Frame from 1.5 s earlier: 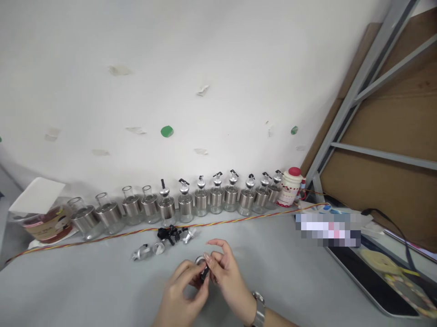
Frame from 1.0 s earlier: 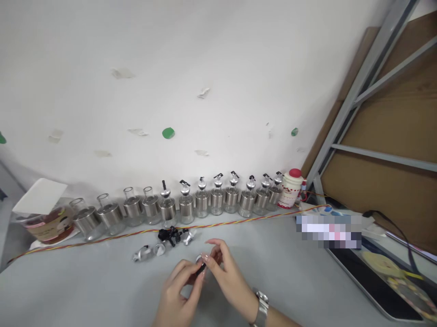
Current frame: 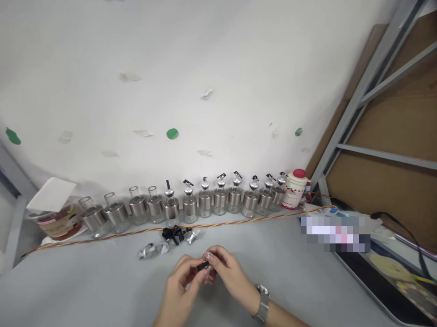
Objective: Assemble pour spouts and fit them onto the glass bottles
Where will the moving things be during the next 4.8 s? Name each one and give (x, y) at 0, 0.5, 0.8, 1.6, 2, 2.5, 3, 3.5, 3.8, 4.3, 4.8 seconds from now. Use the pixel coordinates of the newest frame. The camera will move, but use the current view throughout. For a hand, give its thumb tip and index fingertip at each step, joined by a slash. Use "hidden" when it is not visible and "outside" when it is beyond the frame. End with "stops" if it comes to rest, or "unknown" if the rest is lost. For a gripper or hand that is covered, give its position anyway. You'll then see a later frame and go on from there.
left hand: (204, 271)/(208, 263) (203, 272)/(207, 259) (207, 273)/(209, 261) (210, 276)/(209, 260) (210, 279)/(208, 263) (206, 279)/(210, 266) (208, 277)/(208, 262) (207, 276)/(209, 267) (210, 279)/(211, 268) (207, 278)/(209, 270) (205, 275)/(206, 267)
right hand: (208, 254)/(205, 258) (211, 253)/(215, 265) (209, 252)/(214, 265) (209, 255)/(212, 269) (211, 255)/(215, 266) (210, 253)/(212, 266) (211, 253)/(213, 267) (211, 253)/(211, 267) (212, 252)/(211, 267) (208, 255)/(209, 267) (211, 255)/(200, 260)

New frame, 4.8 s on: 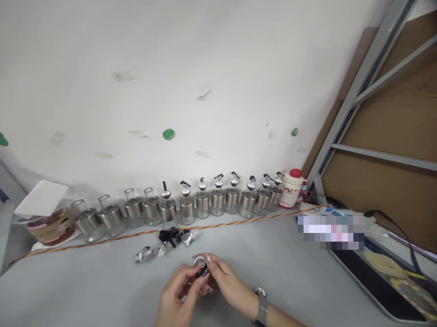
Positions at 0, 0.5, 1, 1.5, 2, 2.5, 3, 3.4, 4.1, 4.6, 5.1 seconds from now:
silver pour spout with black flip lid and stopper: (201, 266) (202, 266) (202, 266) (204, 259) (203, 258) (206, 260) (207, 264) (207, 271) (206, 259) (200, 262) (195, 263)
left hand: (202, 278)/(204, 270) (203, 275)/(204, 270) (204, 276)/(203, 269) (202, 275)/(202, 260) (196, 274)/(200, 263) (200, 279)/(204, 271) (203, 284)/(205, 284) (204, 288)/(206, 292) (200, 279)/(202, 276) (199, 276)/(198, 279) (197, 275)/(193, 283)
right hand: (209, 257)/(197, 263) (208, 257)/(199, 265) (205, 259)/(201, 260) (206, 259)/(208, 250) (207, 262)/(206, 246) (210, 253)/(209, 245) (208, 256)/(204, 249) (205, 260)/(201, 263) (209, 255)/(209, 243) (208, 266)/(205, 242) (208, 266)/(205, 260)

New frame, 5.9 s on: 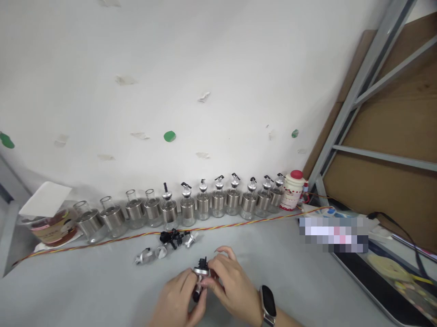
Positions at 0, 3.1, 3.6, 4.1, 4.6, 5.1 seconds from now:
silver pour spout with black flip lid and stopper: (201, 274) (203, 287) (205, 293) (202, 282) (203, 282) (196, 274)
right hand: (206, 277)/(209, 277) (211, 288)/(211, 293) (207, 284)/(209, 293) (207, 269)/(207, 276) (207, 276)/(212, 290) (210, 276)/(204, 273)

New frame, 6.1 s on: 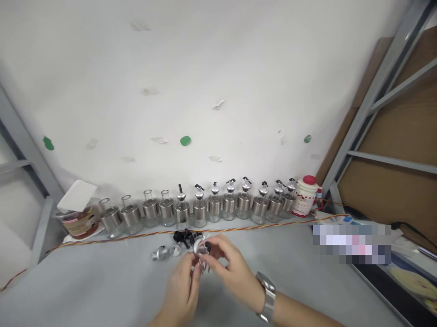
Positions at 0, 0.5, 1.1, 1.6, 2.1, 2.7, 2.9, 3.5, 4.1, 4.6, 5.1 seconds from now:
silver pour spout with black flip lid and stopper: (201, 248) (163, 184) (162, 187) (163, 190) stops
left hand: (200, 265)/(204, 266) (201, 269)/(207, 256) (204, 274)/(210, 258) (172, 228)/(173, 219) (167, 199)/(161, 188) (167, 200)/(165, 190) (167, 200)/(165, 191) (166, 201)/(164, 191) (173, 206)/(161, 190) (185, 218)/(195, 206) (181, 237)/(190, 220)
right hand: (206, 257)/(202, 247) (161, 180)/(164, 182) (160, 186)/(161, 182) unknown

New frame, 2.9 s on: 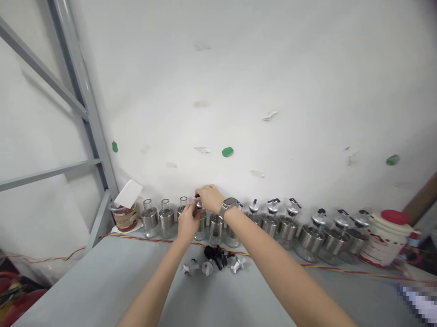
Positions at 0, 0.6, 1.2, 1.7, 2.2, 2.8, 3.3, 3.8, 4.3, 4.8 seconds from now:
silver spout cap: (237, 264) (237, 264) (237, 264) (237, 264) (237, 264) (237, 264) (237, 264) (235, 263) (206, 252) (199, 249)
left hand: (202, 209)/(201, 199) (201, 210)/(200, 199) (207, 217)/(198, 199) (220, 233)/(233, 223) (216, 255)/(228, 238) (211, 277)/(215, 253) (214, 250)/(211, 241) (227, 267)/(222, 258) (210, 247)/(211, 247) (201, 242)/(207, 248)
right hand: (198, 197)/(197, 195) (218, 230)/(216, 232) (235, 238)/(237, 236) (249, 236)/(252, 236) (302, 248)/(309, 251) (313, 246)/(319, 247) (252, 276)/(241, 256) (237, 270)/(234, 256) (238, 262)/(228, 251) (229, 267)/(223, 259)

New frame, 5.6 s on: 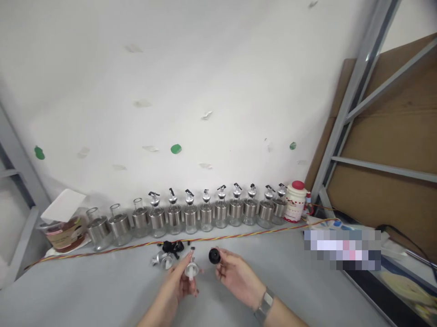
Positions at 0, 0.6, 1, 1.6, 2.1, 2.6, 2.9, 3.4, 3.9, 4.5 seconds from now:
silver spout cap: (191, 270) (196, 274) (195, 276) (198, 276) (197, 277) (194, 285) (191, 291) (191, 291) (190, 290) (193, 301)
black spout stopper: (214, 256) (217, 263) (212, 272) (211, 273) (208, 274) (203, 285) (199, 293) (200, 292) (197, 288) (199, 301)
left hand: (194, 256)/(199, 269) (196, 264)/(197, 265) (195, 262)/(199, 278) (195, 268)/(200, 291) (195, 271)/(198, 293) (191, 270)/(191, 294) (188, 269)/(188, 292) (188, 274)/(186, 299) (184, 277)/(186, 295) (189, 281)/(193, 301)
right hand: (219, 255)/(216, 251) (214, 267)/(211, 257) (208, 267)/(206, 273) (211, 274)/(203, 263) (206, 281)/(214, 268) (204, 292)/(203, 297) (202, 295)/(206, 305) (203, 293)/(204, 302) (197, 299)/(204, 286) (206, 302)/(202, 306)

